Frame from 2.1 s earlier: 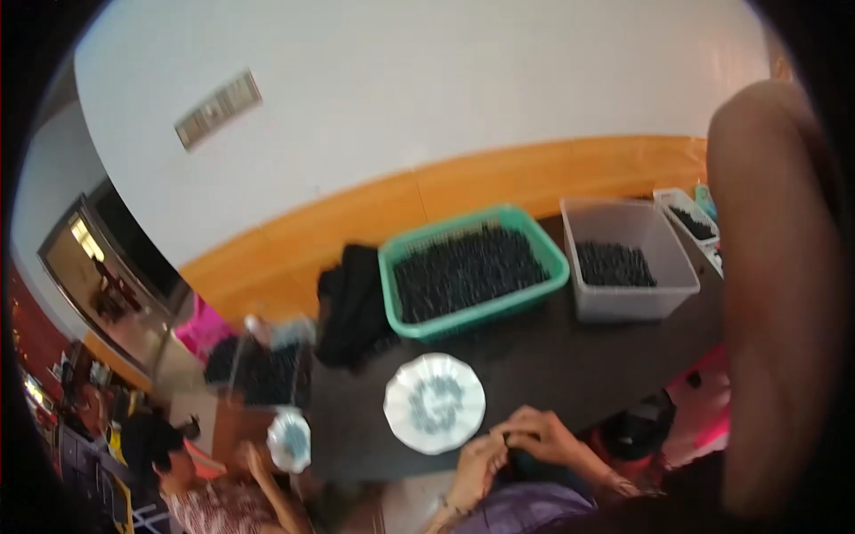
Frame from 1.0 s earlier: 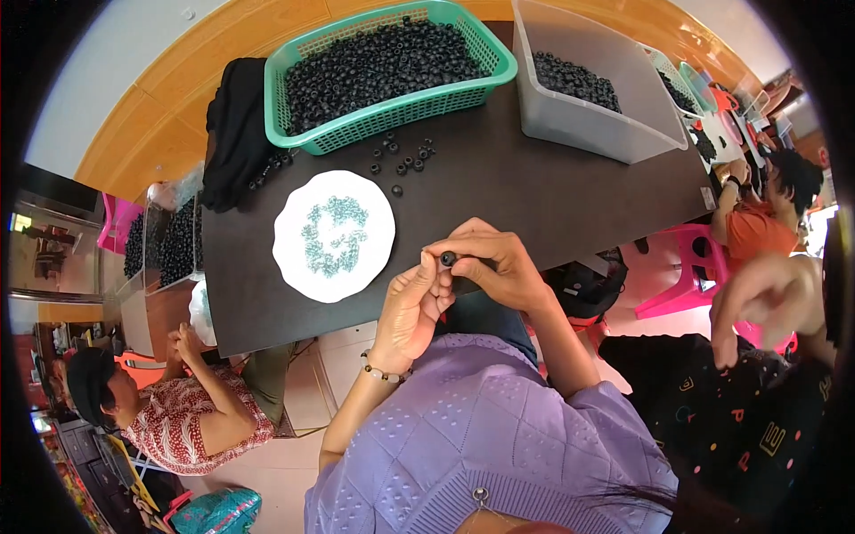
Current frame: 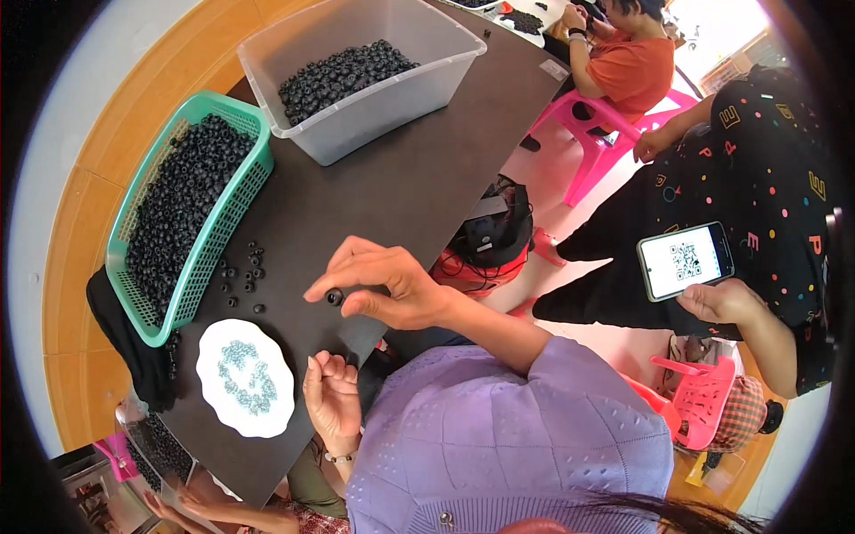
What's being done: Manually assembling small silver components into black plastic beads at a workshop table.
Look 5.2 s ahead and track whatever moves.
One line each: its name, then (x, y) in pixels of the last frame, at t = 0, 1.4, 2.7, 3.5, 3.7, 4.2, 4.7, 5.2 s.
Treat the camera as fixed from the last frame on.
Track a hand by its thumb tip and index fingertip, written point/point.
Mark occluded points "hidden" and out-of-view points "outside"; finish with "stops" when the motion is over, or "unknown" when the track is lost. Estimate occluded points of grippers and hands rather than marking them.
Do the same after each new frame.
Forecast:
black plastic bead: hidden hidden (256, 271) (300, 338) (305, 345) (310, 353) stops
left hand: (309, 362)/(323, 358) (298, 349)/(314, 341) (295, 353)/(311, 342) (288, 350)/(305, 333) (294, 353)/(305, 334) (309, 360)/(309, 341) (315, 359)/(312, 342) (307, 355)/(310, 342)
right hand: (341, 318)/(321, 297) (245, 191)/(240, 183) (258, 268)/(247, 269) (301, 329)/(292, 333) (303, 343)/(294, 344) (313, 353)/(304, 337) (323, 351)/(310, 350) (314, 337)/(304, 342)

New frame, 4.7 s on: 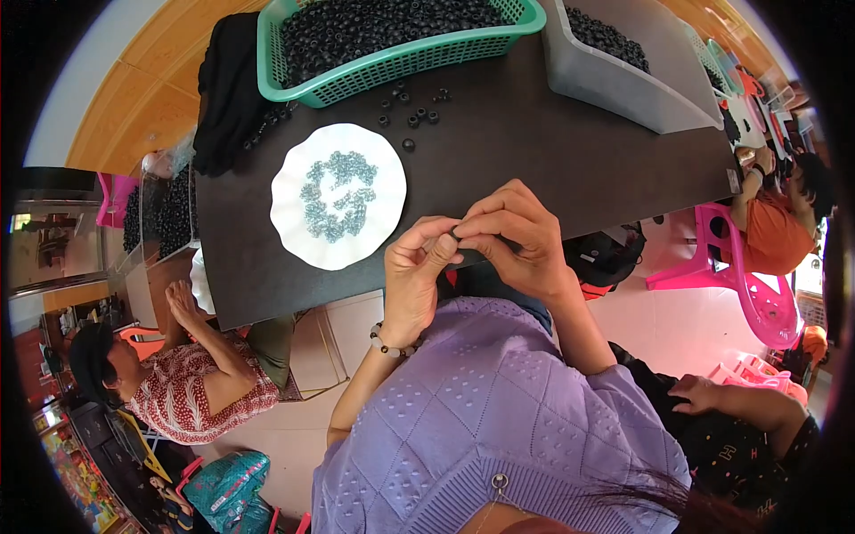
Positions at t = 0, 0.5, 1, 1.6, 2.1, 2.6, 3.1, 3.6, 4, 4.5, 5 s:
black plastic bead: (454, 234) (441, 228) (422, 224) (376, 239) (401, 258) (389, 260) (379, 238) (413, 236) (420, 246) (404, 250) (408, 249)
small black plastic cap: hidden hidden hidden (424, 245) (431, 147) (425, 148) (420, 149) (413, 150) stops
small silver ring: hidden hidden hidden hidden hidden hidden (351, 162) (410, 232) (407, 240) (404, 250) (408, 250)
left hand: (451, 239)/(457, 222) (438, 229)/(446, 219) (422, 228)/(424, 218) (372, 244)/(371, 233) (393, 265)/(398, 246) (380, 269)/(390, 247) (367, 247)/(385, 230) (399, 243)/(417, 228) (409, 249)/(428, 236) (393, 255)/(409, 244) (393, 253)/(412, 243)
right hand: (470, 238)/(468, 230) (463, 220)/(457, 217) (443, 226)/(437, 216) (426, 249)/(422, 239) (432, 156)/(433, 145) (349, 184)/(344, 182) (359, 165)/(358, 162) (422, 238)/(418, 231) (434, 244)/(427, 233) (437, 177)/(435, 168) (421, 152)/(424, 142)

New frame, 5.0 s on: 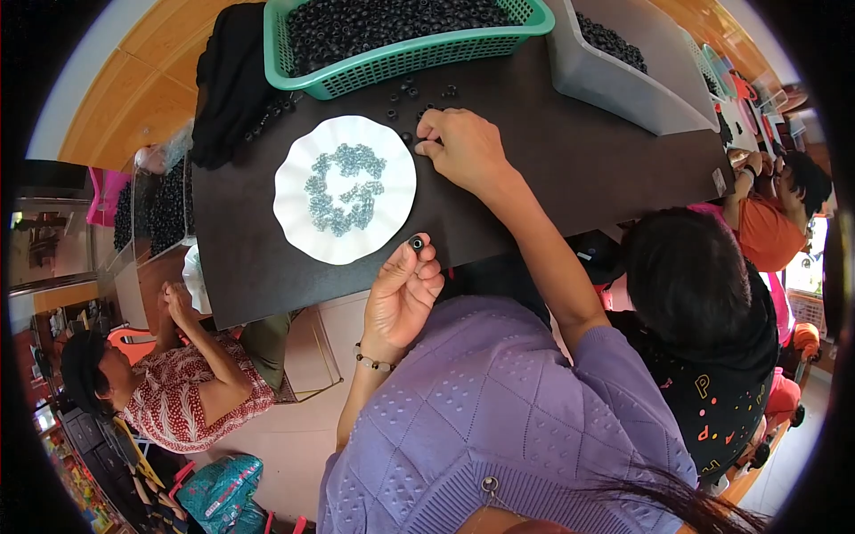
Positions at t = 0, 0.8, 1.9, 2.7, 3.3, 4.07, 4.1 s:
black plastic bead: (417, 243) (424, 240) (423, 263) (418, 304) (432, 256) hidden hidden
small black plastic cap: (418, 142) (437, 236) hidden hidden hidden hidden hidden
left hand: (402, 247)/(421, 237) (408, 246)/(426, 234) (412, 265)/(425, 255) (409, 307)/(416, 292) (415, 258)/(427, 251) (393, 242)/(419, 235) (392, 243)/(418, 236)
right hand: (427, 144)/(430, 135) (446, 231)/(437, 224) (432, 268)/(412, 247) (432, 303)/(398, 292) (461, 261)/(411, 246) (517, 117)/(512, 94) (548, 80)/(547, 57)

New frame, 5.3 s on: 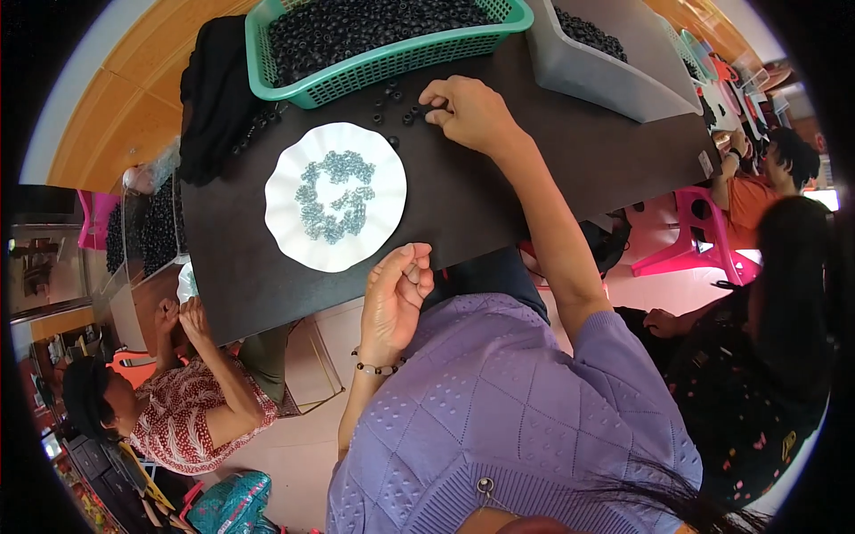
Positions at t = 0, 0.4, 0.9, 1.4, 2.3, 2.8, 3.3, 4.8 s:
black plastic bead: (427, 112) (422, 175) (404, 253) (394, 271) (389, 265) (373, 257) (384, 266) (329, 224)
left hand: (403, 248)/(422, 248) (402, 237)/(426, 229) (398, 254)/(415, 245) (386, 264)/(412, 270) (383, 259)/(409, 263) (369, 253)/(395, 250) (379, 258)/(404, 257) (324, 222)/(342, 210)
right hand: (438, 112)/(430, 101) (437, 185)/(427, 164) (421, 239)/(413, 228) (352, 175)/(350, 173) (339, 181)/(339, 182) (336, 167)/(337, 166) (346, 179)/(339, 178) (349, 171)/(343, 168)

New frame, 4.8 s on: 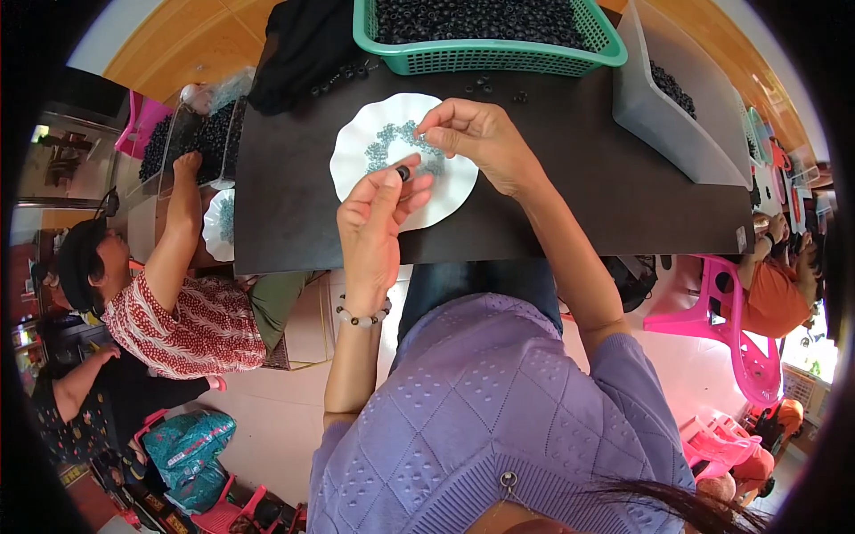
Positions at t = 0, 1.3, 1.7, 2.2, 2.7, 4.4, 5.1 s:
black plastic bead: (403, 172) (409, 145) (406, 148) (402, 145) (399, 146) (392, 150) (423, 218)
small silver ring: (422, 136) hidden (421, 156) (417, 154) (414, 153) (406, 145) hidden
left hand: (391, 174)/(409, 169) (405, 150)/(409, 145) (408, 157)/(402, 142) (404, 153)/(398, 139) (403, 154)/(395, 140) (380, 153)/(393, 148) (407, 214)/(425, 224)
right hand: (427, 136)/(421, 132) (435, 156)/(430, 149) (433, 160)/(425, 141) (429, 156)/(423, 148) (425, 161)/(422, 152) (419, 149)/(410, 135) (432, 227)/(416, 209)

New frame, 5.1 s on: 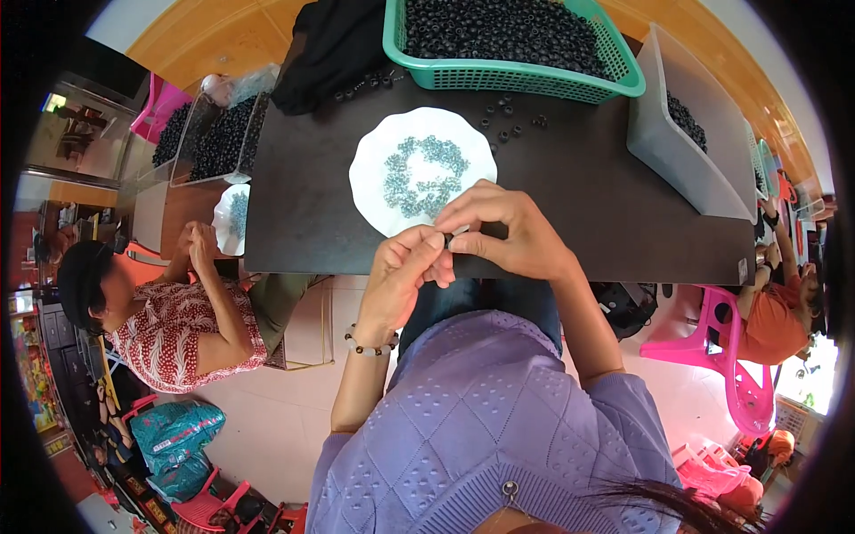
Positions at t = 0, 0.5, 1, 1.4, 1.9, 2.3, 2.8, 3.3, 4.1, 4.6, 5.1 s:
black plastic bead: (448, 240) (448, 241) (429, 235) (427, 238) (425, 247) (425, 242) (427, 241) (434, 246) (462, 249) (471, 241) (481, 243)
small silver ring: hidden hidden hidden hidden hidden hidden hidden (434, 178) (466, 250) (473, 241) (481, 244)
left hand: (432, 235)/(448, 246) (430, 242)/(446, 235) (418, 237)/(440, 233) (410, 239)/(433, 239) (408, 246)/(434, 246) (409, 242)/(435, 242) (412, 242)/(436, 243) (417, 247)/(443, 244) (447, 247)/(460, 257) (457, 243)/(473, 246) (466, 239)/(488, 243)
right hand: (457, 251)/(442, 231) (461, 248)/(454, 230) (454, 194)/(441, 191) (458, 162)/(453, 161) (444, 179)/(457, 171) (446, 166)/(458, 163) (457, 164)/(448, 155) (452, 184)/(448, 174) (481, 254)/(478, 243) (486, 246)/(484, 230) (571, 135)/(567, 130)

